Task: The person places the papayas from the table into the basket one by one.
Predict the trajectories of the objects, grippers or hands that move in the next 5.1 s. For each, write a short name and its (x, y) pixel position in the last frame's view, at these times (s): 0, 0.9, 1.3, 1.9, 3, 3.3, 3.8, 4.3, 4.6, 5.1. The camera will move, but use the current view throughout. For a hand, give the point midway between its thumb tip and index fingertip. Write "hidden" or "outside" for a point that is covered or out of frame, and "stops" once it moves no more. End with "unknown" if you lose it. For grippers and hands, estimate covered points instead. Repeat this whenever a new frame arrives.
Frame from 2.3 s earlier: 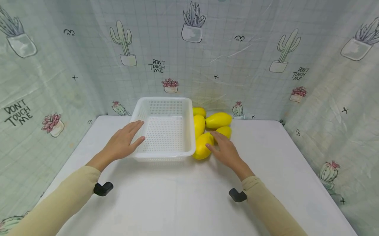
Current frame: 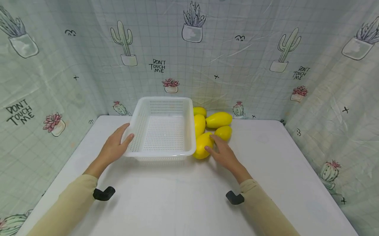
large yellow papaya: (203, 146) (205, 146) (205, 146) (205, 145) (208, 143) (209, 142) (210, 140) (211, 138) stops

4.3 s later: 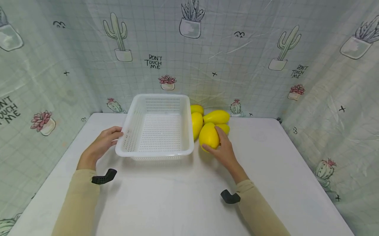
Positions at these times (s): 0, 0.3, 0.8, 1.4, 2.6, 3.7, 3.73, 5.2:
large yellow papaya: (209, 137) (209, 137) (208, 134) (209, 132) (200, 130) (196, 128) (196, 128) (186, 129)
right hand: (208, 136) (208, 135) (208, 133) (209, 131) (201, 129) (196, 129) (196, 129) (186, 130)

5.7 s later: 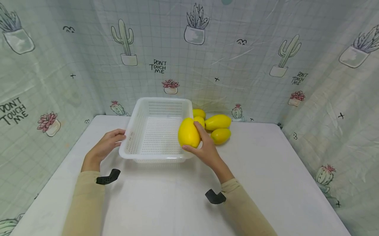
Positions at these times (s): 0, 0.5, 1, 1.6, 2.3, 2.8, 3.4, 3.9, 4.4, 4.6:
large yellow papaya: (189, 134) (159, 145) stops
right hand: (188, 134) (189, 134) (192, 134) (195, 133) (200, 132) (205, 133) (210, 132) unknown

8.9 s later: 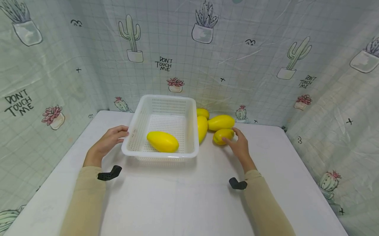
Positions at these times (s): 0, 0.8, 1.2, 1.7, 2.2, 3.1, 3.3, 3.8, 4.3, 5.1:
right hand: (227, 133) (227, 133) (226, 133) (227, 135) (223, 137) (221, 137) (221, 138) (220, 137) (220, 136) (218, 132)

